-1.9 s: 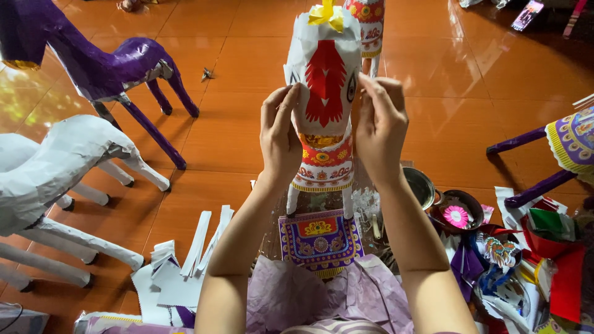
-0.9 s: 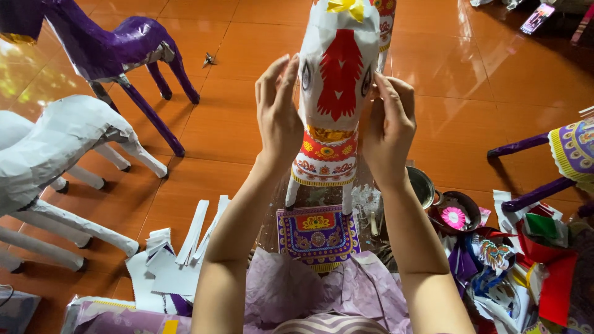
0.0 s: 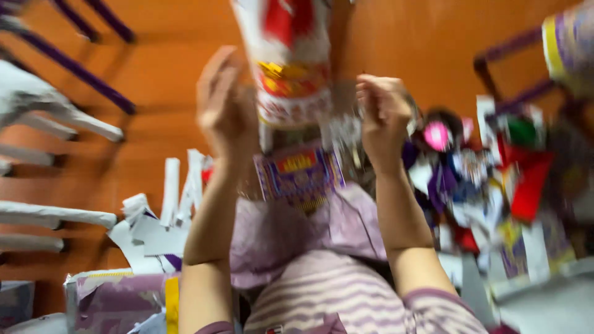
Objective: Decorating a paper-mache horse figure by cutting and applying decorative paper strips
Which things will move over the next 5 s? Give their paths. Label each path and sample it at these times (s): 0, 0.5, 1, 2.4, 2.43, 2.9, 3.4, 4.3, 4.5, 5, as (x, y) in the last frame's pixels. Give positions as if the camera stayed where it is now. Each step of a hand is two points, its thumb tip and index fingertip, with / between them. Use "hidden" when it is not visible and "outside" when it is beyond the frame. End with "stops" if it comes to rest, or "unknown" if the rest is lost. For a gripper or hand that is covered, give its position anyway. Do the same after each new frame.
blue scalloped paper strip: hidden (405, 184) (399, 185) (294, 178) (287, 175) (246, 159) (279, 168) (268, 95) (271, 93) (289, 83)
left hand: (232, 86)/(232, 58) (247, 165)/(244, 161) (261, 160)/(259, 158) (268, 165)/(265, 161) (256, 160)/(251, 157) (160, 137)/(164, 137) (264, 149)/(262, 146) (67, 97)/(89, 102) (68, 93)/(87, 100) (130, 70)/(139, 74)
right hand: (363, 91)/(359, 82) (454, 204)/(453, 203) (390, 194)/(396, 190) (308, 195)/(304, 192) (309, 195)/(306, 192) (381, 175)/(374, 183) (283, 177)/(288, 143) (480, 82)/(488, 78) (477, 79)/(482, 73) (451, 62)/(456, 61)

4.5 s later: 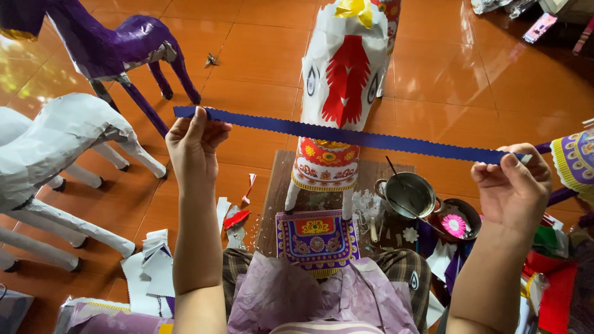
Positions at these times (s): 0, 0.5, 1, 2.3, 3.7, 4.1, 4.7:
blue scalloped paper strip: (348, 136) (355, 134) (335, 131) (356, 133) (327, 113) (327, 110) (322, 112)
left hand: (197, 112)/(204, 119) (230, 107)/(234, 111) (286, 84)/(286, 84) (324, 78)/(326, 78) (298, 98)/(307, 85) (297, 85)/(306, 74) (292, 87)/(302, 78)
right hand: (508, 158)/(512, 154) (485, 142)/(490, 143) (401, 97)/(400, 94) (373, 102)/(372, 109) (357, 92)/(351, 80) (370, 95)/(349, 83) (360, 98)/(349, 79)

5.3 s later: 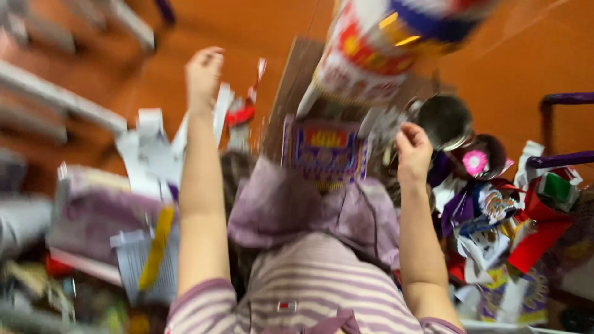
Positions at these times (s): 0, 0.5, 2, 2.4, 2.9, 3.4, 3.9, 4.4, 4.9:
white fringed paper tassel: hidden hidden (177, 142) (162, 99) (326, 154) (433, 164) (437, 160) (443, 153) (343, 183)
white fringed paper tassel: hidden hidden (178, 145) (165, 100) (329, 156) (434, 168) (439, 163) (446, 157) (347, 183)
left hand: (219, 58)/(221, 52) (194, 124)/(195, 126) (195, 102)/(192, 102) (160, 90)/(162, 89) (331, 137)/(332, 130) (326, 135)/(329, 130) (336, 150)/(340, 146) (382, 155)/(382, 139) (369, 160)/(370, 145)
right hand: (401, 133)/(403, 126) (349, 168)/(347, 160) (340, 169)/(337, 163) (328, 164)/(326, 160) (337, 138)/(342, 138) (453, 140)/(459, 133) (434, 126)/(430, 122) (448, 135)/(446, 124) (385, 163)/(376, 158)

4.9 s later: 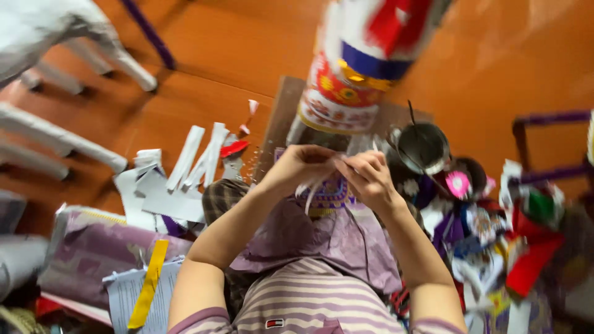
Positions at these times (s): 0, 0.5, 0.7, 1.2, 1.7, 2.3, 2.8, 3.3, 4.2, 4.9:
white fringed paper tassel: (310, 190) (311, 176) (310, 170) (316, 167) (319, 147) (309, 144) (304, 161) (303, 144) (312, 85) (328, 39)
white fringed paper tassel: (314, 190) (324, 185) (320, 180) (328, 187) (328, 185) (344, 169) (343, 169) (357, 139) (394, 107) (398, 84)
left hand: (333, 169)/(334, 156) (311, 175)/(321, 160) (311, 167)/(322, 149) (317, 170)/(327, 150) (318, 151)/(325, 131) (303, 145)/(307, 127) (299, 154)/(304, 143) (300, 131)/(301, 122) (316, 48)/(314, 29) (331, 42)/(337, 9)
right hand: (342, 167)/(334, 163) (335, 170)/(320, 169) (335, 163)/(321, 162) (334, 163)/(320, 165) (338, 156)/(315, 159) (358, 143)/(352, 139) (370, 158)/(369, 151) (381, 135)/(380, 128) (421, 78)/(435, 58) (423, 35)/(433, 17)

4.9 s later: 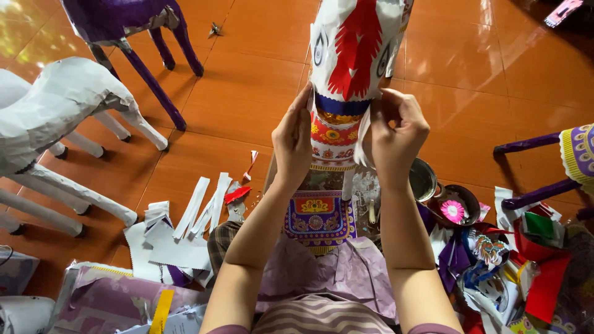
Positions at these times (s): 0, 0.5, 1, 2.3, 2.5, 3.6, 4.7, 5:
white fringed paper tassel: (311, 104) (311, 118) (312, 132) hidden hidden (355, 110) stops
white fringed paper tassel: (363, 137) (357, 132) (351, 139) (344, 135) stops
pink paper flower: (452, 211) (452, 211) (452, 211) (452, 211) (452, 211) (445, 193) (444, 208) (443, 207)
left hand: (307, 110)/(309, 88) (314, 113)/(315, 86) (312, 118)/(313, 85) (313, 125)/(312, 95) (297, 114)/(299, 95) (304, 208)/(307, 208) (300, 216)/(304, 216) (301, 217)/(305, 218)
right hand: (377, 101)/(381, 89) (375, 100)/(376, 86) (374, 94)/(376, 83) (362, 128)/(366, 112) (381, 153)/(388, 142) (436, 201)/(433, 197) (424, 197)/(425, 195) (425, 195)/(424, 196)

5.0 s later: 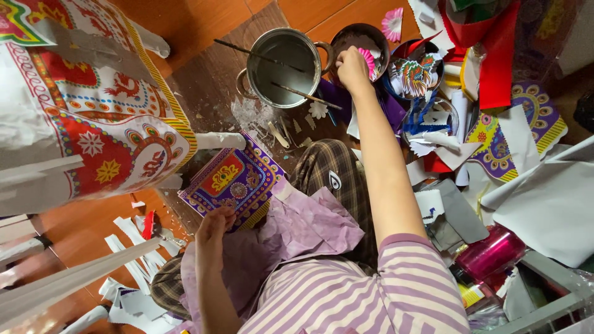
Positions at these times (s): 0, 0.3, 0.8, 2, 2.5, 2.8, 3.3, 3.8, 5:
small white paper flower cutout: hidden (348, 61) (260, 191) (241, 192) (242, 194) (235, 190) (229, 177) (216, 184) outside
small white paper flower cutout: hidden (349, 61) (262, 191) (280, 76) (280, 76) (284, 82) (217, 183) (196, 201) outside
left hand: (221, 217)/(228, 210) (230, 220)/(233, 212) (261, 192)/(259, 186) (240, 194)/(240, 190) (241, 197)/(239, 190) (235, 195)/(235, 190) (228, 186)/(222, 176) (215, 192)/(215, 181) outside
right hand: (339, 62)/(339, 64) (345, 63)/(349, 64) (259, 194)/(257, 194) (282, 80)/(278, 76) (282, 78)/(276, 74) (287, 85)/(281, 80) (227, 183)/(214, 184) (201, 206)/(195, 208) outside

